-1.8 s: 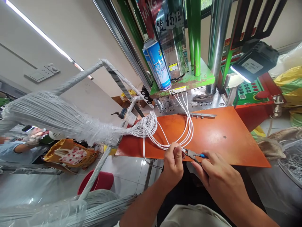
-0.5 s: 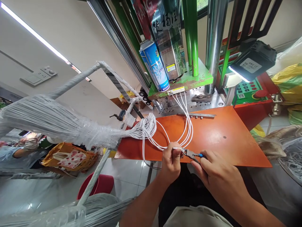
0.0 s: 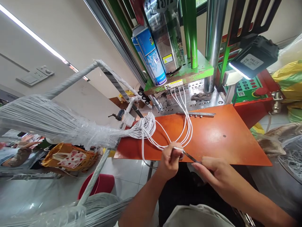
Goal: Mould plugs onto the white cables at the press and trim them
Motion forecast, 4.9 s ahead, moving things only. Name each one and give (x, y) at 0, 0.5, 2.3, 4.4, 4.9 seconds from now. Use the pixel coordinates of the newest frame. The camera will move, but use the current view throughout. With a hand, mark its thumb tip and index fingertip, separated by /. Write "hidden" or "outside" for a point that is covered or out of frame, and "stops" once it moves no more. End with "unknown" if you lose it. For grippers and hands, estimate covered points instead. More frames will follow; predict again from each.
blue-handled cutting pliers: (196, 162) (197, 157) hidden (253, 167) (210, 142)
left hand: (180, 151)/(181, 157) (177, 144)/(178, 153) (190, 139)/(191, 148) (192, 151)/(197, 153) (189, 146)/(190, 153)
right hand: (193, 164)/(205, 181) (194, 162)/(201, 170) unknown

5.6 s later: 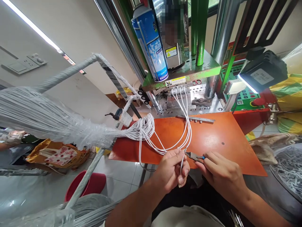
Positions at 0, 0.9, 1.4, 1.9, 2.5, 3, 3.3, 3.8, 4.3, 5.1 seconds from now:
blue-handled cutting pliers: (199, 158) (208, 148) (220, 136) stops
bunch of four white cables: (188, 131) (188, 131) (187, 127) (184, 137) (180, 152) (182, 160) (182, 156) (189, 140) (189, 139) (186, 143)
single white cable: (162, 145) (166, 141) (154, 146) stops
metal mould insert bar: hidden hidden hidden (195, 99) (196, 113) stops
white plastic sprue: hidden hidden hidden (182, 102) (187, 127) (243, 119) hidden hidden hidden hidden
left hand: (183, 151)/(185, 159) (187, 160)/(187, 169) (183, 96)/(181, 100) (183, 106)/(188, 112) (185, 135)/(191, 145) (193, 142)/(199, 155) (192, 137)/(198, 149) (193, 122)/(196, 140) (189, 123)/(195, 142) (192, 123)/(194, 140)
right hand: (199, 161)/(208, 170) (206, 152)/(213, 156) (183, 84)/(184, 84) (197, 96)/(197, 98) (205, 109)/(208, 115) (244, 114)/(236, 120) unknown

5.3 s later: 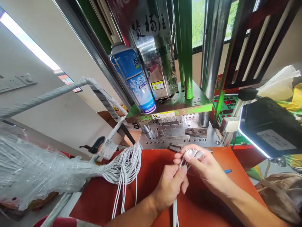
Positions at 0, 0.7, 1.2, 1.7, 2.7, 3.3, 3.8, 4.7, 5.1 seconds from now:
blue-handled cutting pliers: (227, 172) (227, 172) (227, 172) (227, 172) (227, 172) (217, 182) (210, 195) outside outside
bunch of four white cables: (176, 192) (137, 153) (126, 158) stops
single white cable: (136, 190) (136, 190) (150, 214) (160, 207) (136, 212) stops
left hand: (185, 165)/(185, 189) (94, 197)/(88, 185) outside outside outside outside outside outside outside
right hand: (186, 156)/(182, 154) (191, 153)/(186, 154) outside/(139, 203) outside outside (223, 217)/(229, 197) unknown

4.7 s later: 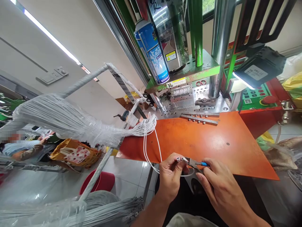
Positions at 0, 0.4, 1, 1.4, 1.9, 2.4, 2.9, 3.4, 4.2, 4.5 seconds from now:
blue-handled cutting pliers: (198, 165) (199, 168) (199, 168) (200, 170) (201, 172) (208, 168) (205, 170) (202, 174) (204, 175) (208, 175)
left hand: (185, 161)/(188, 165) (185, 162)/(189, 165) (183, 163)/(186, 166) (183, 165)/(187, 168) (186, 166)/(189, 169) (186, 162)/(189, 166) (185, 164)/(188, 166) (186, 164)/(188, 166) (188, 165)/(191, 167) (190, 166)/(193, 166)
right hand: (199, 175)/(204, 180) (200, 174)/(205, 180) (201, 173)/(207, 182) (203, 175)/(209, 184) (204, 175)/(212, 187) (207, 175)/(215, 184) (206, 175)/(213, 183) (206, 176)/(216, 189) (207, 179)/(215, 192) (209, 181)/(220, 192)

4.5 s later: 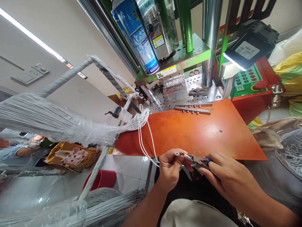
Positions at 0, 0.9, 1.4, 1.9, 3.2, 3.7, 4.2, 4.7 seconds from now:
left hand: (184, 156)/(187, 155) (182, 156)/(186, 156) (183, 153)/(185, 158) (181, 152)/(186, 152) (181, 159)/(184, 155) (181, 166)/(182, 158) (181, 170)/(183, 162) (181, 157)/(186, 160)
right hand: (203, 168)/(213, 177) (200, 168)/(208, 177) (197, 169)/(207, 181) (198, 167)/(206, 175) (197, 170)/(205, 183) (199, 168)/(202, 174) (200, 168)/(207, 178) (205, 165)/(213, 172)

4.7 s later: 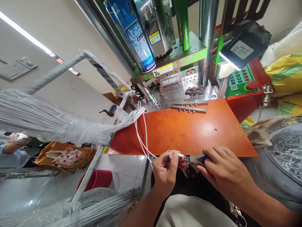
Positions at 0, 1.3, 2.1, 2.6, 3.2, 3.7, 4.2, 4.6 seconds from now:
blue-handled cutting pliers: (198, 160) (200, 164) (197, 173) (198, 176) (197, 161) (194, 164) (193, 158) (192, 166)
pair of white cables: (143, 146) (142, 154) (145, 151) (144, 150) (149, 147) (146, 148) (143, 145) (147, 141)
left hand: (177, 155)/(182, 158) (180, 153)/(180, 165) (182, 155)/(181, 165) (186, 164)/(181, 170) (181, 148)/(181, 163) (181, 151)/(178, 165) (179, 147)/(180, 159) (178, 146)/(176, 160)
right hand: (200, 163)/(208, 169) (200, 171)/(208, 180) (197, 174)/(211, 188) (198, 181)/(214, 196) (197, 167)/(208, 180) (196, 167)/(208, 181) (191, 163)/(200, 175) (193, 168)/(202, 190)

